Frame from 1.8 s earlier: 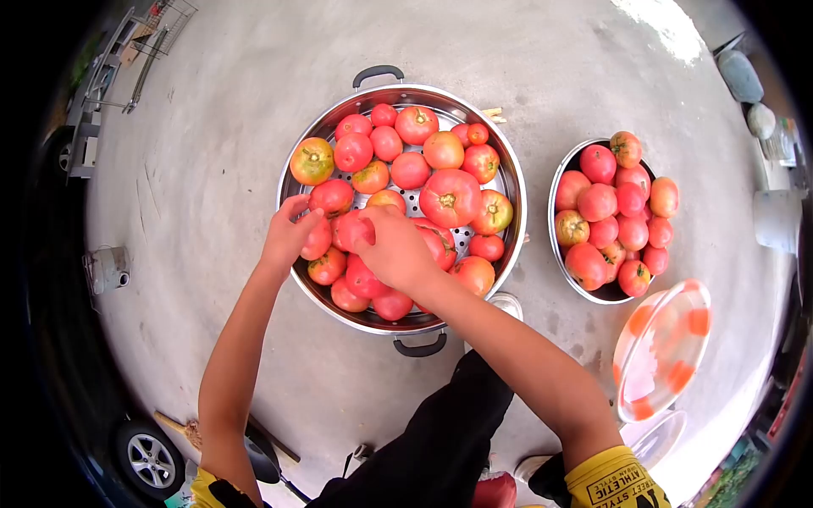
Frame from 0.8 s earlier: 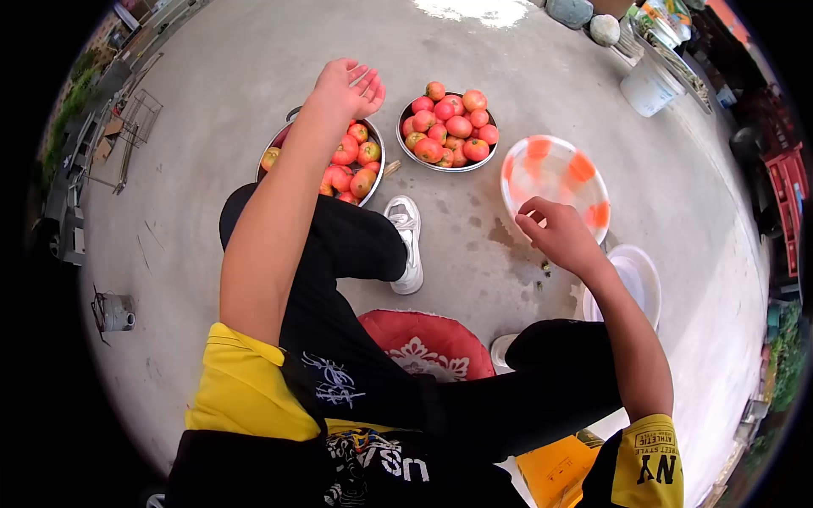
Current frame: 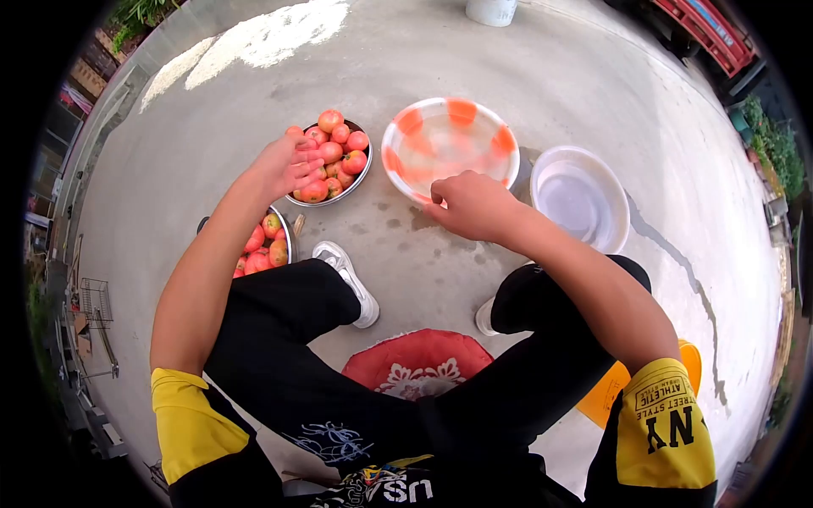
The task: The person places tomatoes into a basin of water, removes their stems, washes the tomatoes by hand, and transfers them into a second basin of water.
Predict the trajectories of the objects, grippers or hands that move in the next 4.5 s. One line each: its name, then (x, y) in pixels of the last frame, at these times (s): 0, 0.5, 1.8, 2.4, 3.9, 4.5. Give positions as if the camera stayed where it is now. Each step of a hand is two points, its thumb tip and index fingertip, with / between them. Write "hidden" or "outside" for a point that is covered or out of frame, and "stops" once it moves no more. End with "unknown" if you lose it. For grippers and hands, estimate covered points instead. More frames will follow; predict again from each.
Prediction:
red tomato with yellow stem scar: hidden hidden hidden hidden (441, 185) (446, 162)
cracked tomato with green patch: hidden hidden hidden (338, 167) (326, 165) (408, 169)
left hand: (308, 140)/(313, 146) (330, 188)/(334, 187) (198, 167)/(207, 165) (296, 120)/(297, 126) (318, 179)/(323, 157) (396, 192)/(407, 160)
right hand: (431, 209)/(447, 208) (442, 220)/(458, 216) (448, 158)/(454, 161) (395, 222)/(384, 224) (427, 172)/(445, 171) (404, 177)/(409, 172)

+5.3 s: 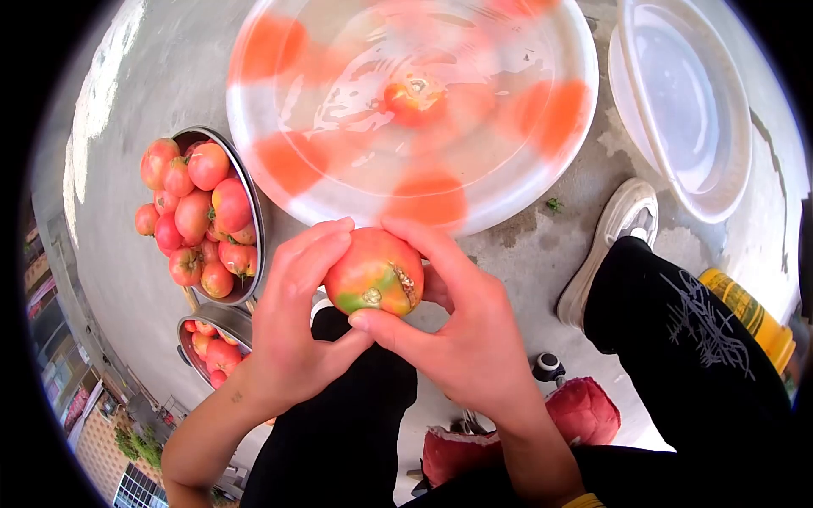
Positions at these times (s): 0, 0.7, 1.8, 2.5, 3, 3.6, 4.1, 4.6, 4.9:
cracked tomato with green patch: (375, 273) (364, 274) (359, 206) (390, 140) stops
smooth pinkish-red tomato: hidden hidden hidden hidden hidden (264, 243) (368, 187) (384, 188) (383, 185)
left hand: (373, 313)/(351, 235) (370, 314)/(337, 222) (365, 244)/(333, 167) (204, 188)/(186, 157) (240, 230)/(196, 198) (227, 226)/(254, 215) (217, 190)/(213, 145) stops
right hand: (363, 319)/(388, 229) (368, 335)/(367, 216) (389, 255)/(417, 179) (401, 195)/(407, 183) (403, 191)/(403, 180) (265, 288)/(252, 184) (361, 236)/(372, 140) (371, 218)/(409, 146) (372, 220)/(409, 147)

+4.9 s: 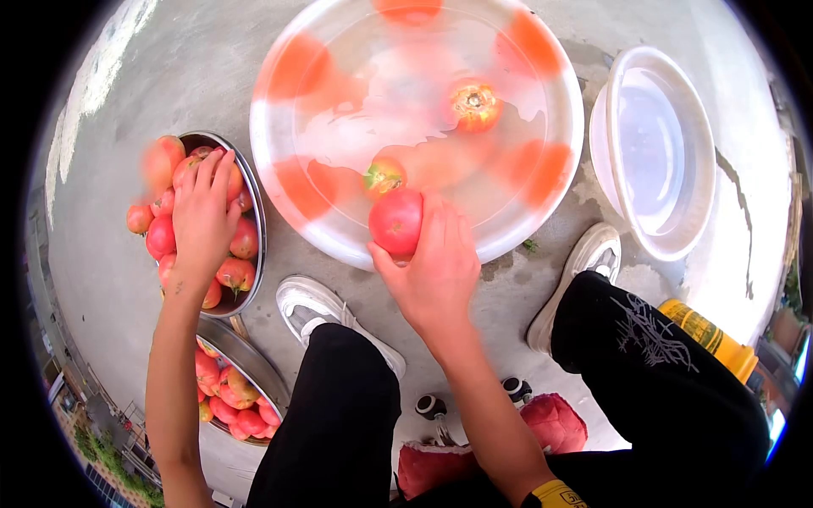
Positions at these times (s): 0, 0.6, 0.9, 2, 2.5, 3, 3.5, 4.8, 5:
smooth pinkish-red tomato: (398, 221) (398, 221) (398, 220) (396, 219) (396, 217) (400, 213) (399, 200) hidden hidden
round orange-red tomato: (229, 180) (229, 180) (229, 179) (227, 175) (224, 175) (311, 135) (444, 155) stops
small tomato with green shoulders: (189, 173) (191, 172) hidden hidden hidden hidden (346, 154) (385, 242) (385, 242)
right hand: (383, 250)/(425, 191) (381, 248)/(430, 187) (381, 246)/(430, 187) (385, 244)/(436, 184) (383, 245)/(437, 187) (380, 239)/(439, 181) (388, 233)/(434, 183) (443, 372)/(443, 331) (599, 489)/(605, 450)

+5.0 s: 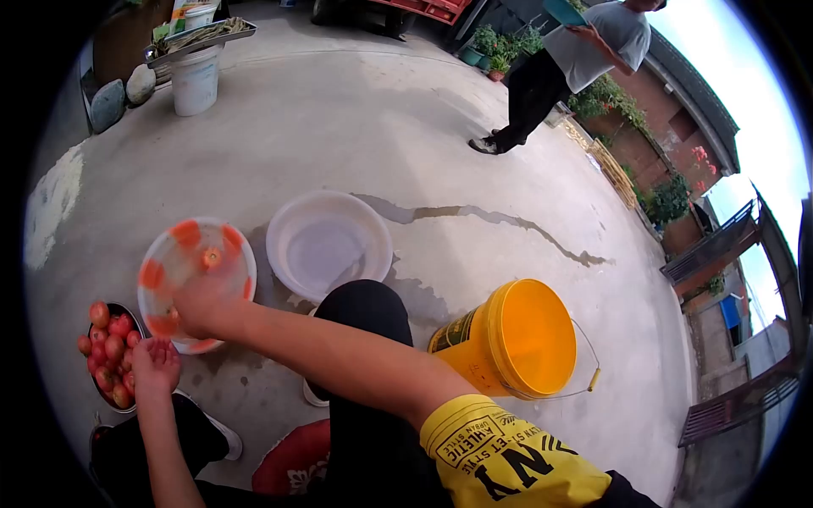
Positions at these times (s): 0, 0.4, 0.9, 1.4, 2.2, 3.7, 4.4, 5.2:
left hand: (148, 334)/(153, 335) (107, 299)/(111, 301) (176, 355)/(182, 356) (83, 286)/(87, 284) (106, 275)/(111, 281) (88, 278)/(92, 280) (85, 337)/(90, 343) (101, 322)/(93, 300)
right hand: (195, 320)/(195, 309) (216, 313)/(213, 306) (219, 313)/(217, 305) (210, 311)/(204, 304) (214, 308)/(209, 298) (209, 282)/(218, 283) (203, 275)/(201, 277) (217, 328)/(211, 320)

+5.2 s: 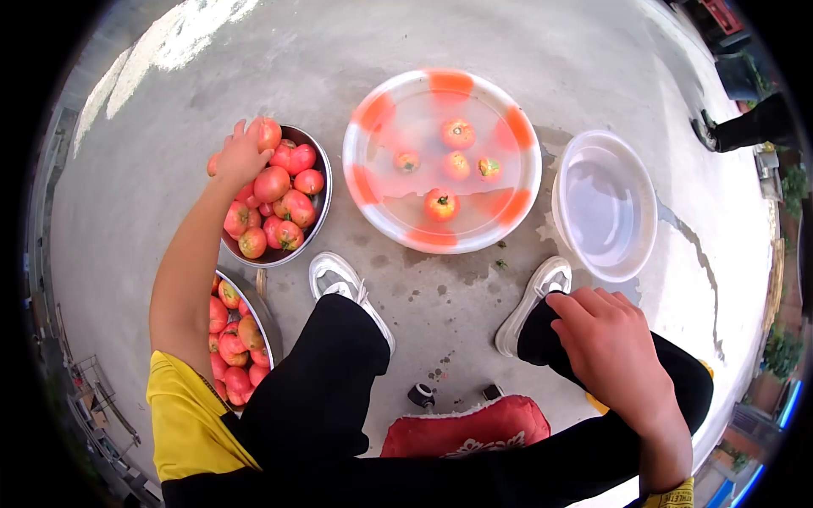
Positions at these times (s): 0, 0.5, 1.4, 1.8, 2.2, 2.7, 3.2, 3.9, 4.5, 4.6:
large red and yellow-green tomato: (263, 133) (285, 148) (431, 193) (443, 193) (441, 187) (439, 179) (433, 172) (436, 177) (431, 179) (427, 178)
orange-red tomato with greenish top: (215, 165) (215, 165) (217, 165) (218, 165) (248, 156) (407, 176) (436, 213) stops
left hand: (264, 152)/(259, 120) (300, 157)/(274, 133) (235, 149)/(230, 152) (229, 163)/(209, 154) (240, 153)/(244, 144) (409, 173)/(404, 168) (434, 169)/(427, 167) (422, 159)/(430, 157) (420, 163)/(430, 166) (410, 162)/(425, 169)
right hand: (567, 325)/(564, 309) (520, 331)/(514, 312) (423, 214)/(440, 173) (437, 215)/(450, 170) (433, 206)/(457, 170) (440, 164)/(447, 166) (439, 162)/(439, 155) (433, 153)/(429, 160) (428, 159)/(434, 161) (425, 170)/(430, 165)

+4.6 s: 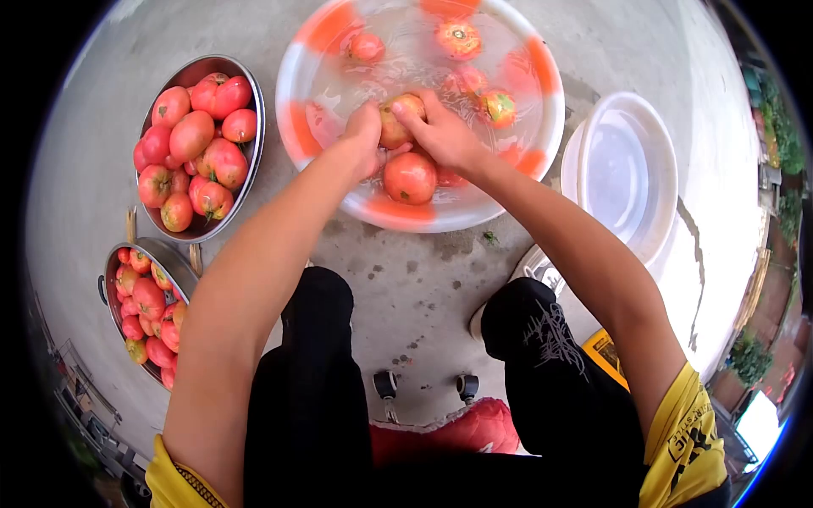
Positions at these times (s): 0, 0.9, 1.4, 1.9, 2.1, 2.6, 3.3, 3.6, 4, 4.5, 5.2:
large red and yellow-green tomato: (400, 119) (445, 176) stops
orange-red tomato with greenish top: (410, 177) (412, 129) (408, 130) (411, 128) (413, 131) (409, 133) (419, 134) (398, 132) (402, 137) (409, 118) (409, 110)
left hand: (378, 95)/(400, 106) (398, 89)/(412, 101) (396, 90)/(410, 106) (400, 91)/(407, 101) (401, 90)/(413, 105) (391, 92)/(410, 107) (406, 98)/(410, 106) (386, 96)/(401, 110) (385, 97)/(405, 118) (385, 97)/(406, 115) (403, 95)/(399, 112)
right hand: (397, 108)/(406, 100) (401, 104)/(422, 90) (399, 121)/(403, 96) (405, 116)/(409, 97) (406, 113)/(415, 94) (403, 122)/(405, 102) (409, 87)/(400, 95) (383, 97)/(392, 96) (389, 109)/(390, 109) (399, 100)/(400, 99) (418, 85)/(412, 98)

